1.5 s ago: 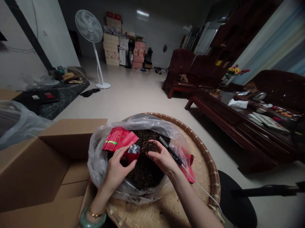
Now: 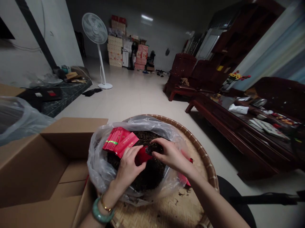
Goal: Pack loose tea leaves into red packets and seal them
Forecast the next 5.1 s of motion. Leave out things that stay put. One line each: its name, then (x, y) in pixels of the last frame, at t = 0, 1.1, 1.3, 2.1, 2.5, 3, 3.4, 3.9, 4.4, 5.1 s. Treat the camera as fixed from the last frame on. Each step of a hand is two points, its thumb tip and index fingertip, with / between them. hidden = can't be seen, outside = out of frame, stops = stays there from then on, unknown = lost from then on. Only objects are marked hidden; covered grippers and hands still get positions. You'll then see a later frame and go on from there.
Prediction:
red foil tea packet: (142, 155) (143, 156) (141, 155) (139, 155) (135, 155) (134, 155) (140, 149) (139, 151) stops
handful of dark tea leaves: (153, 149) (150, 149) (149, 149) (146, 150) (142, 151) (140, 152) (146, 148) hidden hidden hidden
left hand: (142, 159)/(144, 146) (144, 160)/(144, 147) (143, 159)/(142, 146) (142, 159)/(141, 148) (140, 160)/(137, 144) (144, 161)/(140, 152) (152, 154)/(147, 147) (148, 156)/(146, 146) stops
right hand: (154, 153)/(149, 144) (156, 153)/(146, 153) (151, 153)/(143, 147) (149, 152)/(143, 150) (147, 155)/(138, 149) (143, 154)/(138, 147) (151, 151)/(144, 143) (145, 151)/(141, 151) (146, 148)/(144, 149) (147, 149)/(143, 148)

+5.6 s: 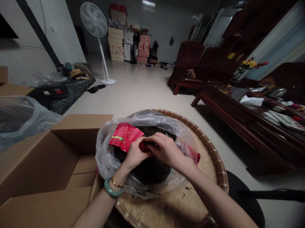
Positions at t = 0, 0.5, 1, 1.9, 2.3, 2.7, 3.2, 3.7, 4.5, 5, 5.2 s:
red foil tea packet: (143, 146) (143, 149) (142, 151) (140, 151) (141, 152) (140, 152) (140, 154) (143, 155) (147, 152) stops
left hand: (151, 152)/(151, 141) (153, 156)/(148, 140) (146, 151)/(147, 147) (141, 153)/(143, 142) (145, 155)/(145, 140) (145, 156)/(147, 145) (147, 157)/(148, 152) (149, 157)/(149, 151) (149, 140)/(149, 145) (156, 154)/(153, 147) (156, 155)/(155, 151)
right hand: (149, 146)/(145, 144) (150, 151)/(148, 153) (152, 149)/(148, 142) (145, 153)/(145, 150) (149, 150)/(144, 145) (146, 153)/(145, 150) (145, 151)/(143, 151) (149, 152)/(144, 150) (152, 141)/(154, 142) (153, 145)/(154, 144) (151, 148)/(151, 146)

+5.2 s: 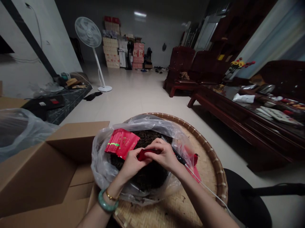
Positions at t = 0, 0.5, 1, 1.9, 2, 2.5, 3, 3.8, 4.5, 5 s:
red foil tea packet: (142, 155) (143, 159) (144, 157) (141, 157) (141, 157) (143, 157) (145, 158) (145, 157) (148, 158) (149, 159)
left hand: (151, 159)/(150, 155) (143, 146)/(144, 146) (143, 148)/(143, 147) (144, 161)/(147, 149) (144, 161)/(146, 148) (140, 157)/(145, 153) (138, 155)/(143, 153) (141, 156)/(144, 156) (143, 159)/(143, 159) (144, 161)/(146, 160)
right hand: (145, 152)/(145, 150) (148, 148)/(149, 149) (147, 147)/(146, 148) (150, 160)/(142, 158) (150, 162)/(141, 161) (146, 157)/(144, 157) (153, 163)/(148, 160) (162, 149)/(165, 148) (148, 159)/(148, 161) (151, 153)/(148, 154)

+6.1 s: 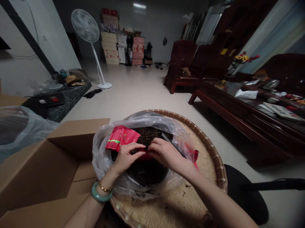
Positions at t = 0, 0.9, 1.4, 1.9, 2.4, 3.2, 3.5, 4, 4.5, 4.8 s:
red foil tea packet: (146, 155) (147, 159) (147, 157) (147, 158) (149, 163) (149, 163) (150, 159) (150, 157) (152, 160) (151, 166)
black handheld heat sealer: (168, 139) (168, 139) (173, 143) (173, 143) (163, 151) (162, 149) (163, 146) (168, 143) (176, 147) (176, 147)
left hand: (144, 152)/(145, 147) (150, 147)/(147, 149) (155, 154)/(153, 150) (156, 157)/(154, 152) (158, 161)/(155, 157) (158, 159)/(156, 156) (158, 159)/(156, 155) (158, 156)/(155, 153) (160, 156)/(157, 150) (155, 147)/(153, 153)
right hand: (149, 153)/(148, 153) (150, 146)/(151, 148) (165, 146)/(165, 136) (169, 148)/(167, 138) (162, 157)/(156, 149) (160, 153)/(156, 146) (162, 152)/(158, 145) (165, 146)/(162, 140) (156, 147)/(156, 149) (153, 150)/(154, 156)

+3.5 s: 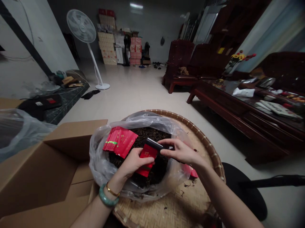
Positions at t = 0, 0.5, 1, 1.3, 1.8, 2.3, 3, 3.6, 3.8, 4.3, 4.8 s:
red foil tea packet: (147, 160) (147, 158) (149, 160) (148, 167) hidden hidden hidden hidden hidden hidden hidden
red foil tea packet: (127, 143) (127, 143) (127, 143) (127, 143) (129, 138) (131, 144) (147, 158) (146, 158) (144, 153) (145, 156) (145, 157)
black handheld heat sealer: (160, 147) (165, 143) (172, 147) stops
left hand: (155, 159)/(154, 155) (156, 157)/(153, 154) (157, 157)/(154, 151) (152, 147)/(150, 154) (132, 146)/(133, 140) (129, 145)/(132, 144) (143, 154)/(143, 153) (142, 155)/(143, 153) (141, 155)/(142, 150) (139, 158)/(140, 145) (135, 158)/(135, 144)
right hand: (159, 153)/(155, 145) (163, 146)/(159, 140) (153, 147)/(154, 149) (150, 151)/(151, 156) (152, 135)/(152, 128) (144, 141)/(143, 137) (152, 148)/(149, 139) (153, 148)/(150, 147) (155, 150)/(151, 150) (150, 159)/(144, 154) (151, 158)/(143, 160)

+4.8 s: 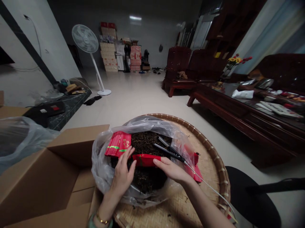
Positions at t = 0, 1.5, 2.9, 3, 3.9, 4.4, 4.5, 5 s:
red foil tea packet: (146, 160) (134, 152) (140, 154) (143, 152) (140, 155) stops
handful of dark tea leaves: hidden hidden (158, 149) (160, 149) (148, 143) (147, 145) (148, 147) (145, 146)
left hand: (137, 162)/(136, 148) (140, 155)/(134, 145) (141, 156)/(141, 156) (146, 155)/(145, 155) (141, 151)/(142, 151) (143, 151)/(142, 152) stops
right hand: (152, 161)/(144, 164) (153, 170)/(149, 153) (158, 150)/(157, 145) (161, 147)/(160, 141) (148, 147)/(143, 142) (149, 147)/(147, 146) (150, 147)/(149, 148) (149, 147)/(144, 146)

